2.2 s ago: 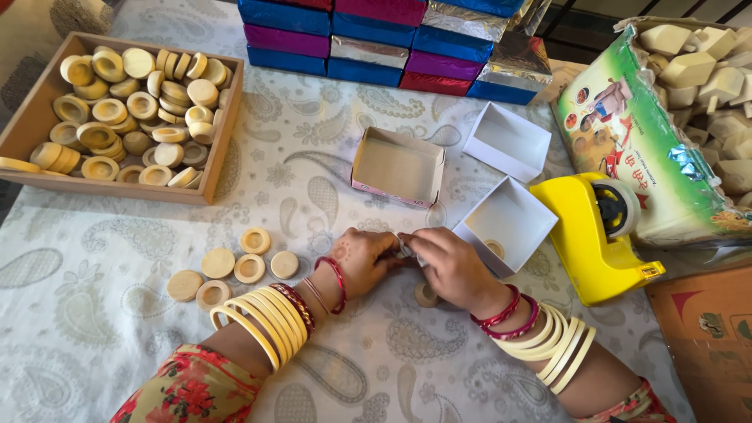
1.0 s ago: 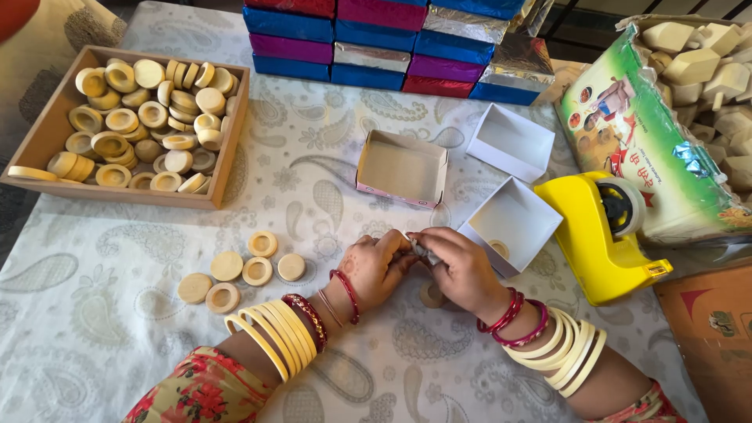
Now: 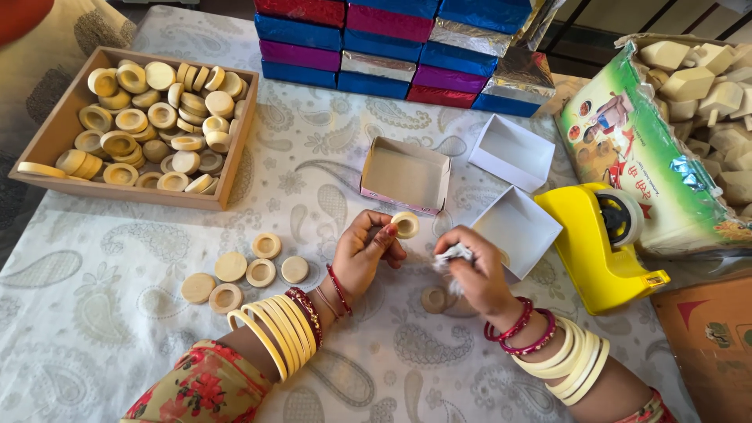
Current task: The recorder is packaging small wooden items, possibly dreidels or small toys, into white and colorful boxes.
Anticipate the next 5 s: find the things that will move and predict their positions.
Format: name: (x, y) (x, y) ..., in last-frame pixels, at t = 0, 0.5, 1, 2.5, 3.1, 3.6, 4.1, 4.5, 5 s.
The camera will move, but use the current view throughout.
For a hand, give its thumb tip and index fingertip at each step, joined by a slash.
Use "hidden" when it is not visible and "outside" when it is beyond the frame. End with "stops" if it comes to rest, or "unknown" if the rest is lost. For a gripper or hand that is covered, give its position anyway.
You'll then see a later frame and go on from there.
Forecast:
white cloth rag: (452, 258) (538, 205) (533, 212) (410, 269) (419, 266) (410, 265) (427, 273) (423, 272) (435, 250)
round wooden disc: (404, 224) (509, 204) (501, 204) stops
round wooden disc: (434, 300) (434, 300) (436, 296) (398, 270) hidden hidden hidden hidden (412, 273)
left hand: (387, 227)/(392, 225) (422, 283)/(424, 258) (426, 316)/(436, 294) (408, 289)/(409, 260) (404, 294)/(400, 231) (400, 297)/(416, 249) (408, 301)/(413, 249) (407, 295)/(410, 253) (410, 264)/(402, 258)
right hand: (450, 258)/(439, 253) (514, 203)/(522, 194) (519, 217)/(517, 212) (432, 280)/(421, 273) (421, 284)/(408, 247) (421, 295)/(411, 293) (440, 279)/(421, 272) (437, 278)/(422, 266) (430, 254)/(429, 243)

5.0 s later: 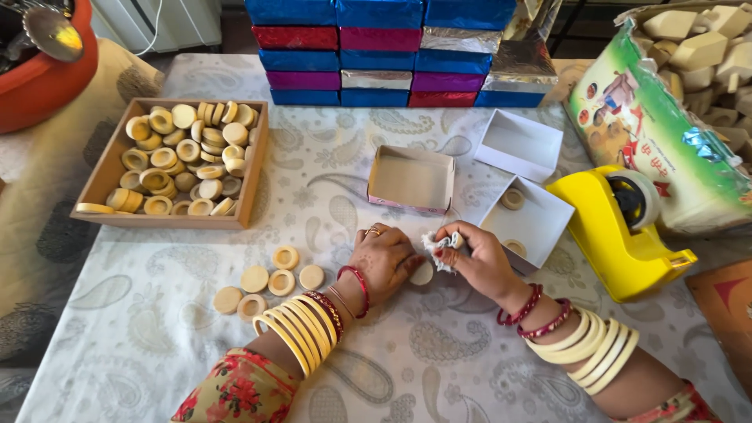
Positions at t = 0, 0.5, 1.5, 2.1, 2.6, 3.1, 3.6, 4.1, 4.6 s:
white cloth rag: (442, 249) (403, 260) (445, 251) (421, 277) (448, 261) (489, 240) (558, 215) (559, 207) (458, 271)
round wooden disc: (421, 273) (422, 271) (424, 268) (420, 268) (417, 267) (464, 223) (543, 214) (548, 219) (548, 219)
left hand: (420, 264)/(413, 260) (394, 244)/(404, 231) (418, 280)/(421, 249) (415, 277)/(418, 249) (410, 282)/(422, 246) (383, 256)/(411, 223) (384, 258)/(411, 232) (382, 258)/(410, 235) (410, 246)/(412, 234)
right hand: (437, 253)/(437, 243) (430, 279)/(408, 265) (442, 251)/(445, 238) (441, 276)/(428, 263) (428, 267)/(444, 258) (460, 239)/(470, 208) (538, 224)/(542, 205) (549, 206)/(540, 200) (450, 292)/(457, 255)

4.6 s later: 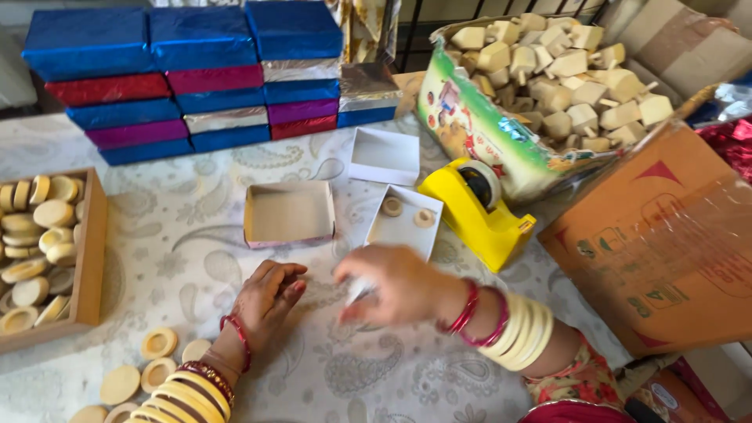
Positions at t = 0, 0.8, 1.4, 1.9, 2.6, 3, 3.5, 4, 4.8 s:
white cloth rag: (358, 291) (340, 312) (340, 312) (340, 312) (340, 312) (340, 312) (331, 327) (286, 282) (311, 296)
wooden dreidel: hidden hidden hidden hidden hidden hidden (217, 328) (264, 290) (287, 302)
handful of wooden dreidels: hidden hidden hidden hidden (362, 195) (225, 344) (152, 335) stops
left hand: (300, 285)/(301, 271) (313, 291)/(311, 279) (312, 295)/(313, 277) (313, 292)/(315, 276) (97, 237)/(102, 232) outside/(4, 265) (204, 294)/(184, 265) (272, 311)/(271, 275) (295, 320)/(281, 274)
right hand: (343, 325)/(342, 283) (550, 122)/(566, 71) (531, 108)/(518, 104) (549, 105)/(535, 105) (349, 224)/(341, 165) (195, 373)/(168, 335) (319, 349)/(300, 335) (303, 298)/(278, 266) (314, 296)/(284, 278)

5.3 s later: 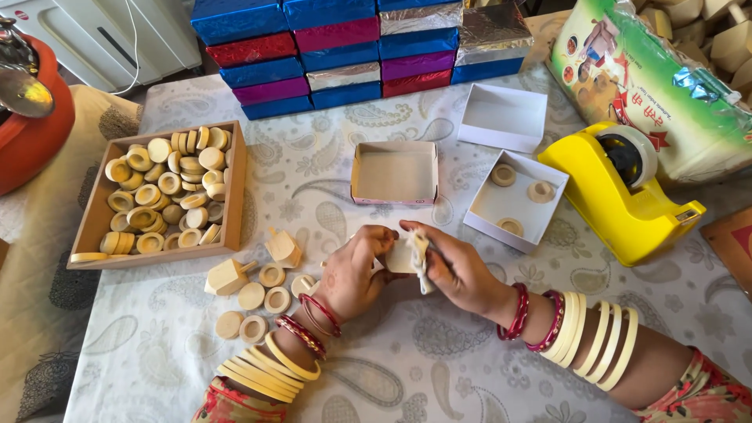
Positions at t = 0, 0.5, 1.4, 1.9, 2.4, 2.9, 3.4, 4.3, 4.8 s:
white cloth rag: (419, 258) (414, 272) (452, 235) (411, 273) (402, 267) (411, 253) (413, 256) (426, 246) (435, 241)
wooden dreidel: (399, 255) (391, 253) (389, 243) (397, 243) (394, 249) (392, 248) (393, 260) (403, 272) (406, 268)
left hand: (391, 273)/(385, 246) (404, 277)/(379, 217) (396, 263)/(384, 230) (398, 261)/(400, 235) (368, 244)/(405, 237) (367, 244)/(412, 235) (365, 241)/(411, 239) (401, 254)/(406, 252) (407, 262)/(413, 252)
right hand: (426, 263)/(406, 223) (419, 278)/(401, 242) (460, 226)/(441, 213) (415, 276)/(400, 273) (391, 279)/(378, 268) (404, 258)/(387, 252) (408, 251)/(395, 243) (415, 245)/(411, 239) (423, 248)/(417, 236)

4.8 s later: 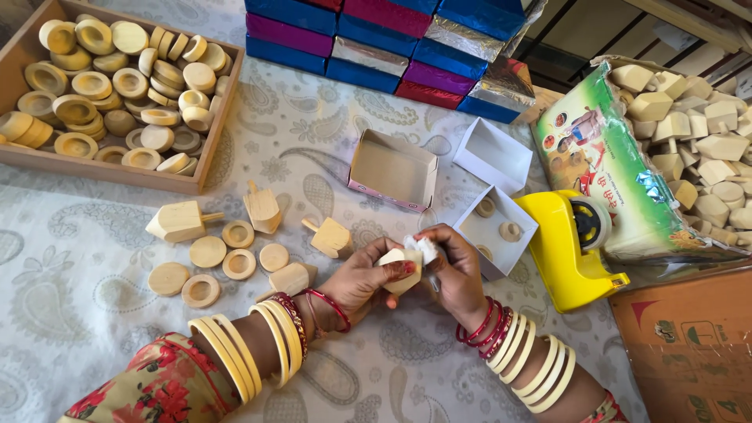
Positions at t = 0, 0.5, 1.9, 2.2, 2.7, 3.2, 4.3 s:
white cloth rag: (423, 250) (415, 249) (401, 270) (393, 268) (403, 251) (410, 242) (390, 285)
wooden dreidel: (401, 269) (400, 263) (393, 245) (397, 245) (398, 246) (395, 250) (396, 260)
left hand: (405, 264)/(406, 255) (396, 253)/(413, 250) (379, 234)/(403, 232) (377, 233)/(405, 234) (377, 234)/(404, 238) (393, 250)/(398, 238) (387, 240)/(414, 248)
right hand: (428, 254)/(421, 241) (420, 262)/(417, 247) (410, 267)/(407, 254) (407, 278)/(401, 271) (407, 261)/(409, 259) (410, 256)/(410, 244) (389, 297)/(395, 291)

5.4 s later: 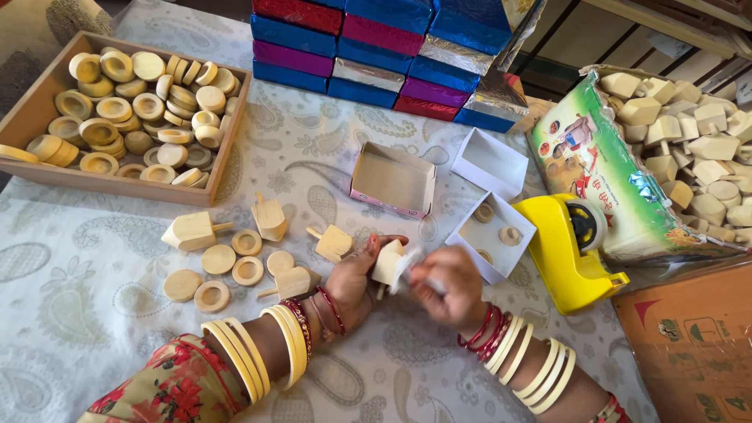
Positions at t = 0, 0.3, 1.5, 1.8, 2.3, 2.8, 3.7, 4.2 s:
white cloth rag: (408, 270) (394, 283) (390, 289) (423, 244) (391, 285) (427, 255) (413, 268) (415, 245)
left hand: (373, 235)/(405, 241) (390, 245)/(408, 253) (383, 240)/(412, 254) (387, 246)/(408, 254) (383, 242)/(406, 260) (383, 242)/(403, 253) (385, 244)/(405, 239) (405, 269)/(409, 252)
right hand: (410, 280)/(416, 272) (400, 282)/(407, 272) (393, 293)/(400, 287) (420, 241)/(424, 236) (395, 287)/(402, 280) (430, 251)/(431, 244) (418, 270)/(421, 261) (421, 249)/(419, 244)

